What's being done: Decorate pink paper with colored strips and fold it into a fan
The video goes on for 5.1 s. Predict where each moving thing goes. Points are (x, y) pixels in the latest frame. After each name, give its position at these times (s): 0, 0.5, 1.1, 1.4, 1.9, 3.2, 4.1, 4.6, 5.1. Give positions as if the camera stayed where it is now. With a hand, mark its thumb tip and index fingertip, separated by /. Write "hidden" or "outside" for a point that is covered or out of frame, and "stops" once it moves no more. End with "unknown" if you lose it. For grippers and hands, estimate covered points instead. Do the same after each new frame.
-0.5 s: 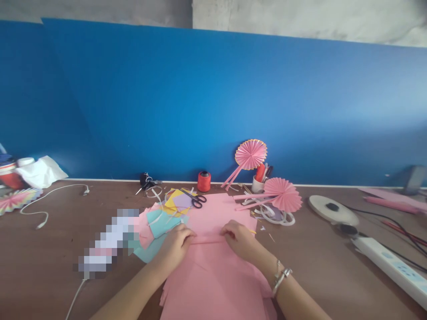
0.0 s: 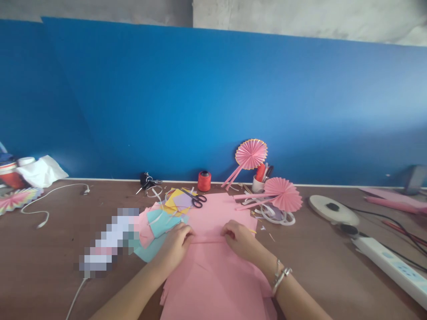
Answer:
pleated pink paper strip: (207, 237) (210, 235) (209, 239) (206, 233) (201, 222) (209, 241) (209, 237) (209, 236) (209, 240)
left hand: (191, 236)/(195, 240) (196, 241)/(203, 242) (187, 255)/(193, 255) (182, 233)/(187, 238) (203, 231)/(206, 239) (196, 242)/(200, 248) (194, 237)/(199, 240) (194, 236)/(197, 238) (200, 248)/(206, 246)
right hand: (233, 239)/(224, 239) (230, 238)/(221, 237) (229, 247)/(222, 251) (227, 240)/(221, 242) (214, 244)/(201, 241) (229, 241)/(221, 245) (227, 236)/(222, 237) (227, 236)/(221, 236) (223, 245)/(217, 248)

